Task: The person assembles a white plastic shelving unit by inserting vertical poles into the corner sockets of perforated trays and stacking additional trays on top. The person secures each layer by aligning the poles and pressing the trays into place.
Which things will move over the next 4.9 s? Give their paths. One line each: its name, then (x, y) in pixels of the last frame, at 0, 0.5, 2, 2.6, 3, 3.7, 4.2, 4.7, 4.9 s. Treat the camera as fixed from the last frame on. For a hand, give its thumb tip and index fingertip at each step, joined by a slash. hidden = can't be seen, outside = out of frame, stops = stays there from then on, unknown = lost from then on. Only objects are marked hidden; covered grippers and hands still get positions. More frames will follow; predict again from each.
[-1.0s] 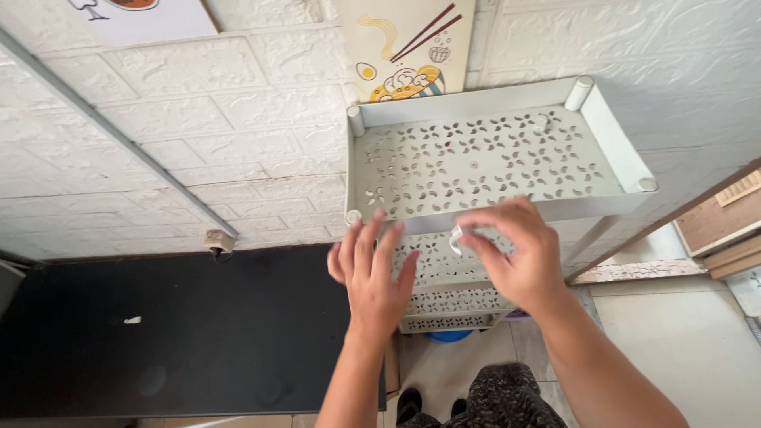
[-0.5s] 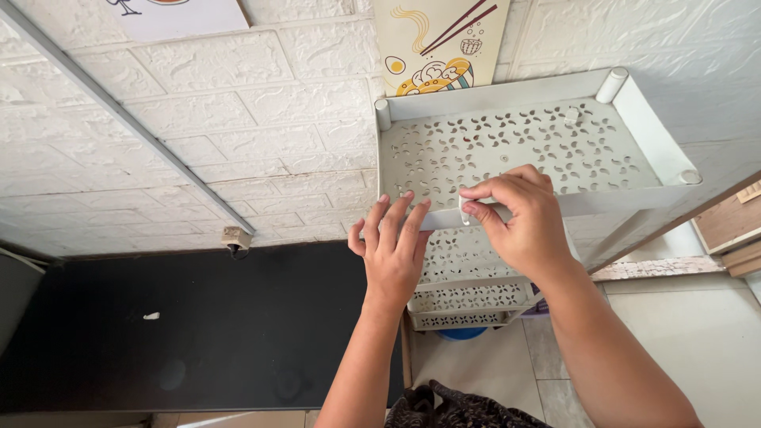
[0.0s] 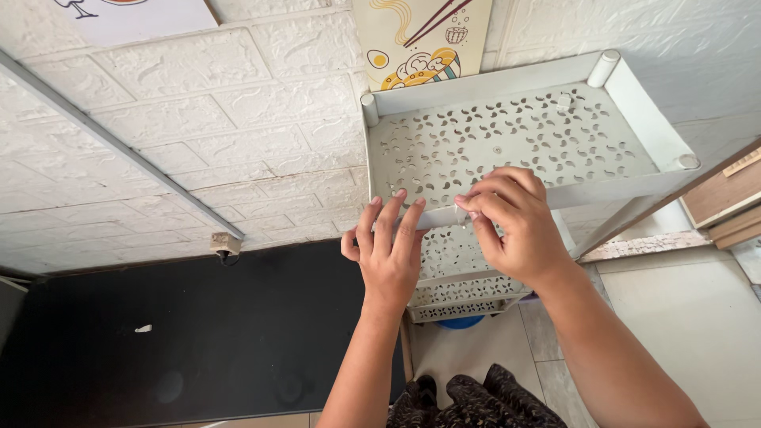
small white plastic hook: (460, 215) (443, 206) stops
small white plastic hook: (144, 328) (144, 328) (144, 328) hidden hidden (223, 347) (349, 383) (395, 335) (436, 309)
left hand: (417, 225)/(417, 202) (399, 253)/(369, 230) (79, 401)/(67, 387) (101, 351)/(95, 338) (105, 344)/(104, 330) (184, 351)/(194, 343) (320, 396)/(331, 385) (380, 344)/(380, 331) (421, 320)/(424, 306)
right hand: (473, 211)/(459, 202) (470, 239)/(460, 239) (107, 364)/(103, 367) (128, 316)/(118, 303) (128, 322)/(126, 316) (206, 350)/(211, 348) (342, 401)/(349, 391) (385, 350)/(390, 332) (434, 322)/(441, 302)

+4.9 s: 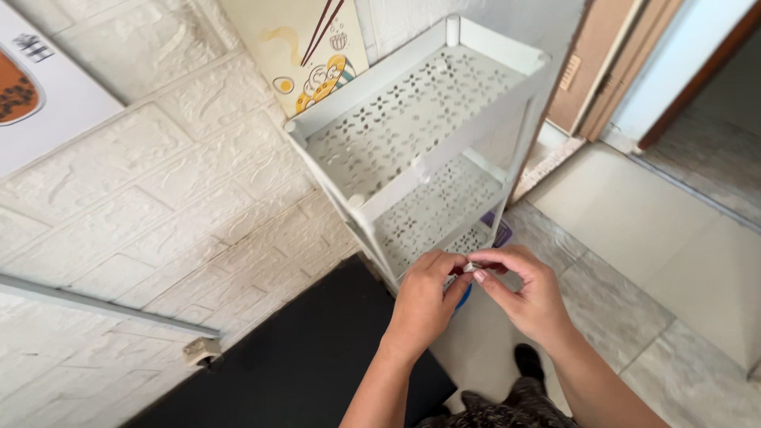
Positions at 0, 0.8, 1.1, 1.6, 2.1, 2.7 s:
small white plastic hook: (470, 267) (504, 100) (510, 106) stops
left hand: (467, 281)/(462, 267) (453, 171)/(449, 130) (446, 165)/(450, 128) (451, 161)/(455, 124) (473, 186)/(469, 162) (461, 359)/(424, 336)
right hand: (477, 276)/(473, 256) (502, 98)/(503, 84) (500, 104)/(501, 99) (504, 105)/(510, 98) (532, 109)/(533, 100) (566, 262)/(554, 243)

